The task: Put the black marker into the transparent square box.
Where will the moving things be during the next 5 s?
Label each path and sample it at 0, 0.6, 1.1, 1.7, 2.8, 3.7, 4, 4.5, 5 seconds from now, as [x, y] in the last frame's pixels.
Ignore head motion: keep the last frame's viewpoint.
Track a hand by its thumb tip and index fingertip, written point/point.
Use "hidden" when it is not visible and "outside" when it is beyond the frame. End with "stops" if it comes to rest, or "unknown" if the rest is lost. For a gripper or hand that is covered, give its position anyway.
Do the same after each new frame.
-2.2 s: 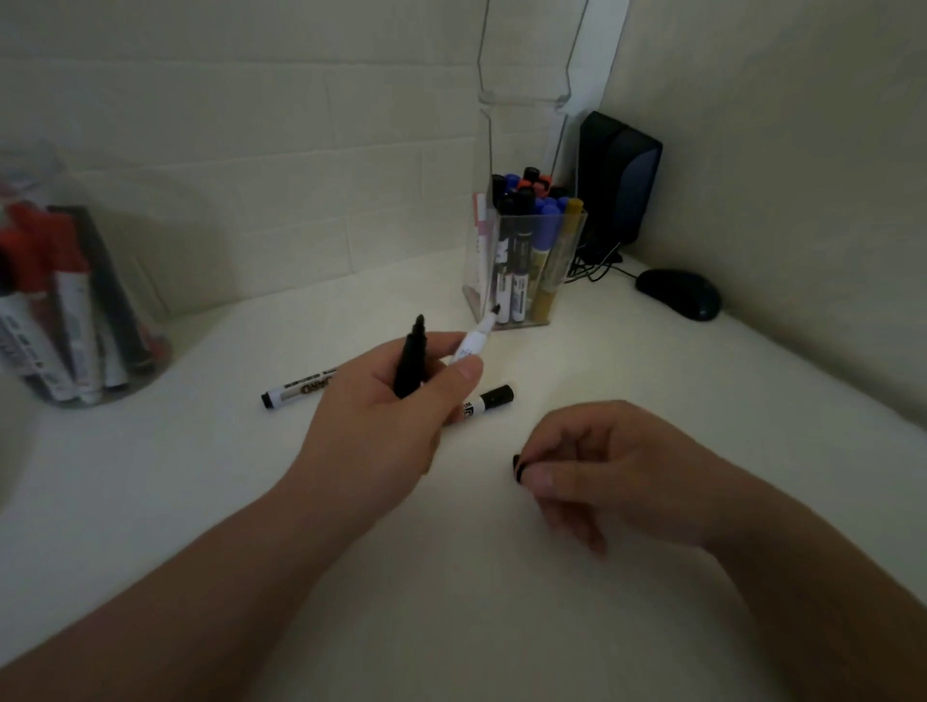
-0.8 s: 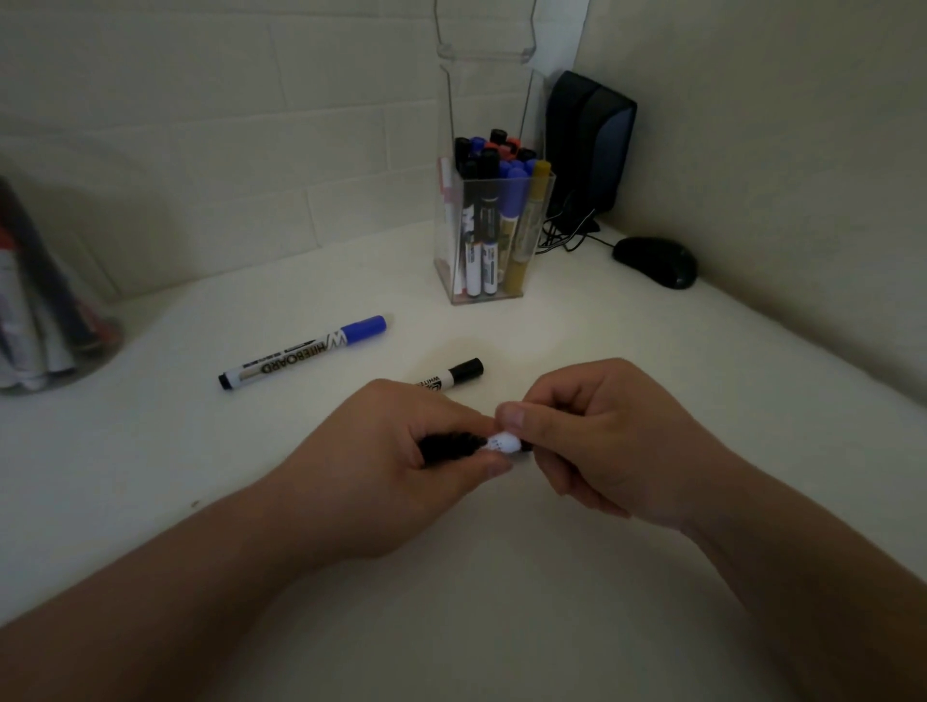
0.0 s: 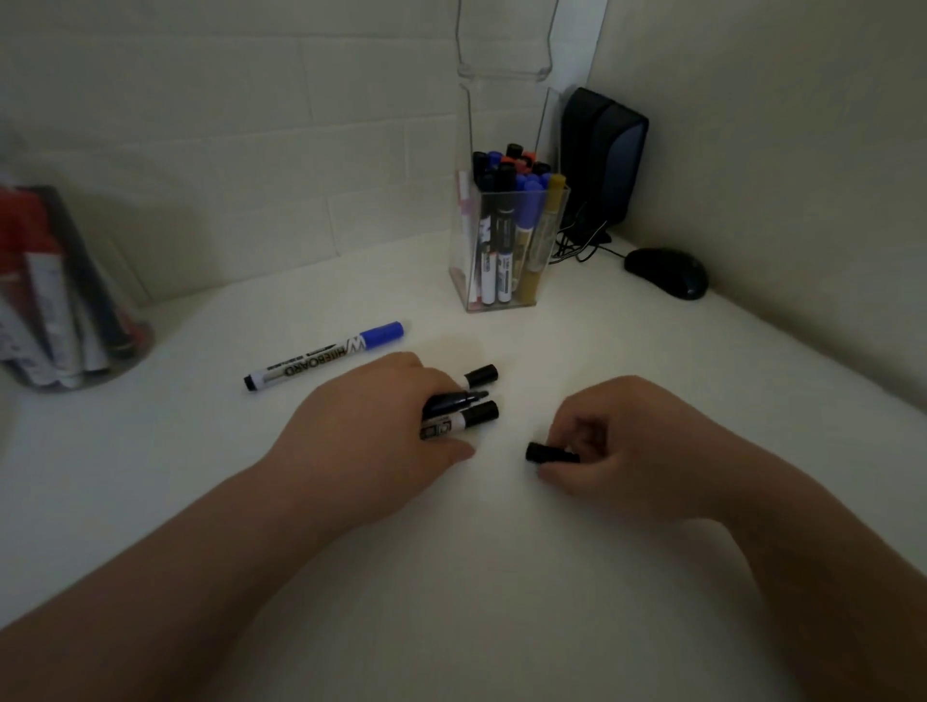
all-black marker: [437, 405] [461, 405] [461, 403] [455, 396] [473, 413] [335, 322] [363, 346] [348, 268] [384, 314]
white marker with black cap: [437, 426] [453, 440] [470, 456] [470, 456] [470, 456] [439, 447] [411, 410] [452, 325] [384, 351]
white marker with black cap: [463, 382] [463, 382] [463, 382] [463, 382] [463, 382] [463, 382] [432, 398] [483, 286] [443, 338]
white marker with blue cap: [324, 356] [324, 356] [324, 356] [324, 356] [324, 356] [324, 356] [344, 341] [279, 259] [364, 302]
short black marker cap: [481, 414] [489, 431] [498, 447] [498, 447] [498, 447] hidden hidden hidden hidden
long black marker cap: [552, 454] [556, 378] [576, 375] [571, 367] [525, 402] [365, 313] [380, 342] [358, 234] [390, 278]
left hand: [488, 434]/[465, 398] [497, 400]/[500, 397] [499, 397]/[510, 378] [495, 387]/[513, 356] [511, 409]/[526, 382] [347, 318]/[347, 316] [355, 347]/[350, 353] [374, 264]/[368, 250] [388, 348]/[405, 317]
right hand: [543, 465]/[566, 466] [552, 395]/[537, 374] [568, 388]/[561, 365] [575, 373]/[569, 348] [533, 389]/[549, 407] [415, 357]/[472, 396] [402, 366]/[425, 357] [444, 297]/[441, 274] [357, 306]/[393, 296]

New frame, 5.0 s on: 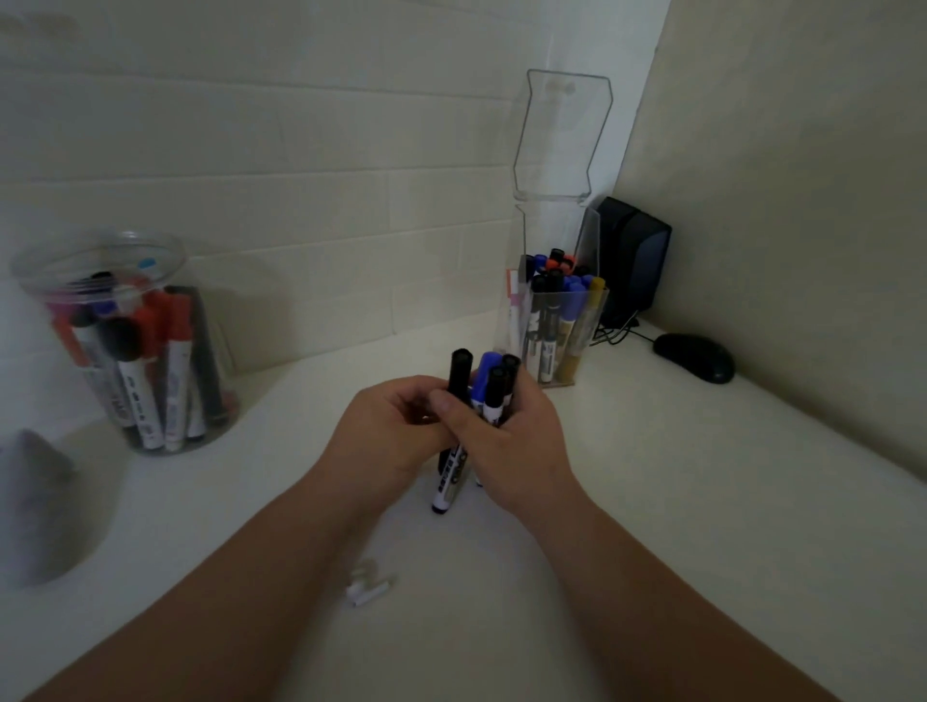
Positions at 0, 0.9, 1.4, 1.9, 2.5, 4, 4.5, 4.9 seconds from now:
all-black marker: [455, 398] [447, 404] [446, 412] [442, 409] [466, 428] [548, 207] [532, 206] [546, 212]
white marker with black cap: [471, 437] [488, 420] [491, 404] [485, 407] [501, 450] [566, 227] [546, 246] [530, 281]
white marker with black cap: [495, 417] [497, 406] [507, 409] [505, 409] [520, 454] [581, 225] [563, 246] [554, 274]
white marker with blue cap: [477, 405] [456, 403] [457, 396] [425, 393] [466, 417] [545, 199] [533, 208] [541, 224]
long black marker cap: [461, 368] [454, 370] [458, 360] [455, 346] [486, 372] hidden hidden hidden
left hand: [455, 427]/[471, 401] [466, 461]/[462, 453] [478, 460]/[486, 456] [490, 445]/[499, 440] [509, 468]/[504, 485] [556, 331]/[516, 244] [562, 325]/[518, 240] [564, 326]/[518, 237]
right hand: [434, 392]/[463, 383] [435, 399]/[438, 375] [439, 388]/[436, 375] [443, 337]/[470, 242] [477, 407]/[480, 390] [552, 201]/[555, 196] [519, 194]/[539, 179] [551, 171]/[557, 186]

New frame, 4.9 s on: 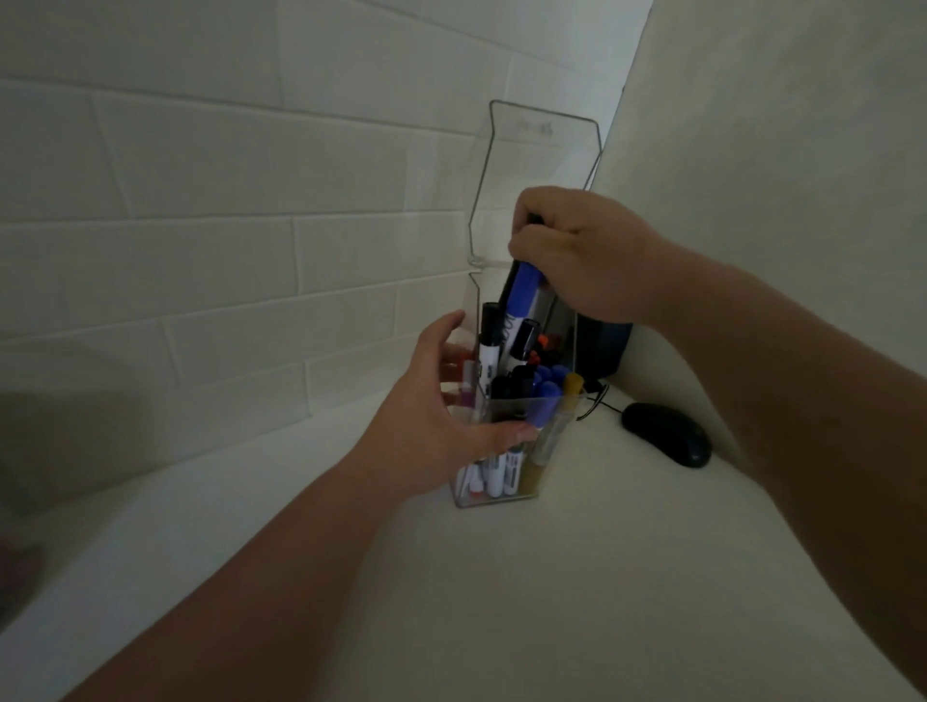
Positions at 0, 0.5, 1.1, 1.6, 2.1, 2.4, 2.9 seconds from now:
white marker with blue cap: [510, 330] [505, 355] [492, 384] hidden hidden hidden hidden
transparent square box with hinged lid: [511, 415] [511, 415] [511, 415] [511, 415] [520, 433] [519, 438] [302, 449]
left hand: [533, 434]/[471, 309] [537, 437]/[473, 312] [517, 417]/[472, 314] [532, 437]/[473, 313] [515, 456]/[469, 323] [502, 474]/[472, 333] [266, 448]/[234, 366]
right hand: [515, 233]/[523, 254] [465, 276]/[495, 315] [455, 409]/[486, 304] [539, 332]/[546, 281] [630, 114]/[602, 134] [562, 352]/[595, 303] [304, 426]/[353, 327]

